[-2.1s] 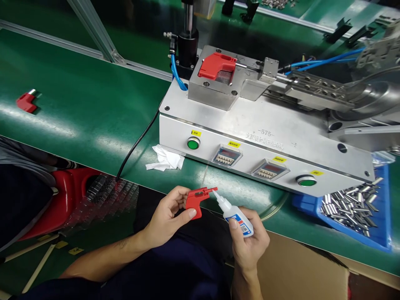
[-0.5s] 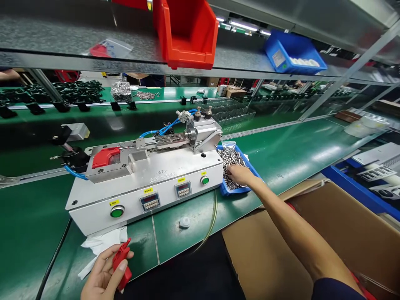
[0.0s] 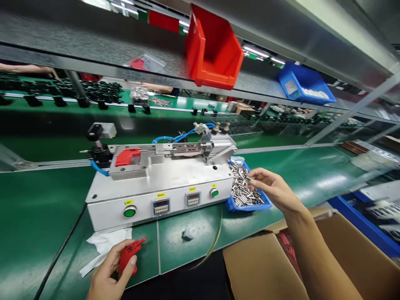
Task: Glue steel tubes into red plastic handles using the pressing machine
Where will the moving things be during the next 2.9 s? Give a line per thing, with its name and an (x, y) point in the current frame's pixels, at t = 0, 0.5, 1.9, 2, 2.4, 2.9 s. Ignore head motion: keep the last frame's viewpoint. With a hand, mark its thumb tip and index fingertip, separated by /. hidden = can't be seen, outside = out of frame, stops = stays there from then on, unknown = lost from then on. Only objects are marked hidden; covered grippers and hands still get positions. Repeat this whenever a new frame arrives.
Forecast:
red plastic handle: (127, 157) (127, 157) (155, 153) (166, 169) (169, 174) (169, 174)
red plastic handle: (129, 256) (134, 243) (123, 240) (113, 225) (139, 146) (127, 155)
small steel tube: (248, 177) (146, 140) hidden hidden hidden hidden
left hand: (136, 253)/(132, 241) (135, 244)/(137, 231) (122, 238)/(125, 226) (114, 223)/(119, 212) (128, 147)/(132, 144) (124, 179)/(127, 176)
right hand: (249, 180)/(249, 178) (156, 139)/(151, 142) (161, 148)/(159, 151) (173, 162)/(170, 164) (191, 182)/(186, 177) (214, 187)/(211, 183)

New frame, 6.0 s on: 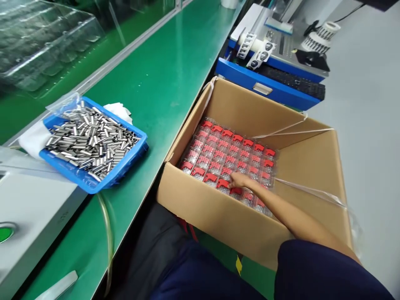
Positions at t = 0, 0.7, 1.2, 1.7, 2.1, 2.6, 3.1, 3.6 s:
white glue bottle: (24, 284) (24, 284) (24, 284) (24, 284) (16, 293) outside outside outside

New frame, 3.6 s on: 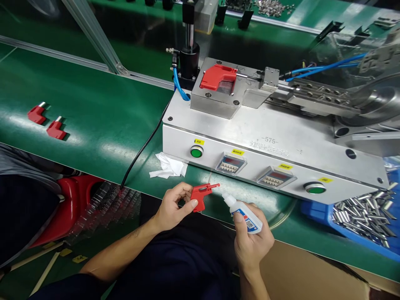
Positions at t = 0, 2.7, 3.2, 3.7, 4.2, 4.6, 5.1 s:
white glue bottle: (244, 216) (255, 214) stops
red plastic handle: (217, 77) (217, 77) (217, 77) (225, 72) (246, 21) (293, 132) (301, 139)
red plastic handle: (199, 197) (212, 205) (211, 202) (212, 202) (213, 199) (217, 189) (239, 66)
left hand: (198, 199)/(196, 196) (209, 205)/(205, 202) (209, 205)/(206, 198) (207, 206)/(205, 202) (209, 205)/(205, 196) (211, 198)/(214, 183) (227, 59)/(242, 45)

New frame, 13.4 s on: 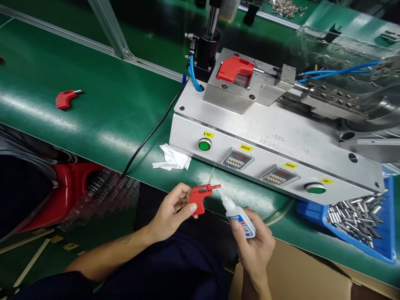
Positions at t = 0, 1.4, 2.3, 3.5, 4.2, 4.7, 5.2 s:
white glue bottle: (239, 219) (241, 223) (237, 222) (261, 212) stops
red plastic handle: (199, 198) (200, 201) (199, 202) (198, 182) (209, 179) stops
small steel tube: hidden hidden hidden (342, 218) (392, 129) (281, 67) hidden
left hand: (198, 203)/(195, 200) (198, 206)/(194, 203) (198, 205)/(195, 204) (197, 185)/(193, 178) (206, 181)/(204, 179) stops
right hand: (232, 212)/(230, 211) (234, 215)/(232, 219) (231, 215)/(230, 218) (345, 217)/(345, 219) outside/(376, 121) (291, 68)/(274, 78) (288, 62)/(271, 76)

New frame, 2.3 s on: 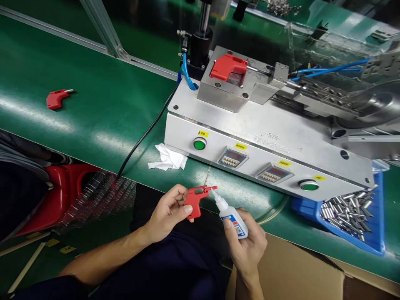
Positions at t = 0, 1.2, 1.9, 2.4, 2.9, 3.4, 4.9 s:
white glue bottle: (232, 219) (255, 209) stops
red plastic handle: (227, 67) (227, 67) (227, 67) (227, 67) (227, 67) (237, 65) (271, 126)
red plastic handle: (194, 201) (194, 181) (205, 177) (206, 174) (208, 176) (208, 176) (235, 57)
small steel tube: hidden (334, 212) (378, 125) (274, 64) hidden hidden hidden
left hand: (193, 204)/(191, 203) (193, 184)/(189, 177) (202, 179)/(200, 177) (202, 179)/(200, 176) (204, 179)/(201, 174) (205, 179)/(201, 175) (236, 54)/(221, 58)
right hand: (226, 213)/(225, 216) (336, 211)/(337, 213) (391, 110)/(363, 117) (283, 65)/(267, 75) (280, 59)/(264, 74) (257, 60)/(245, 66) (287, 125)/(278, 123)

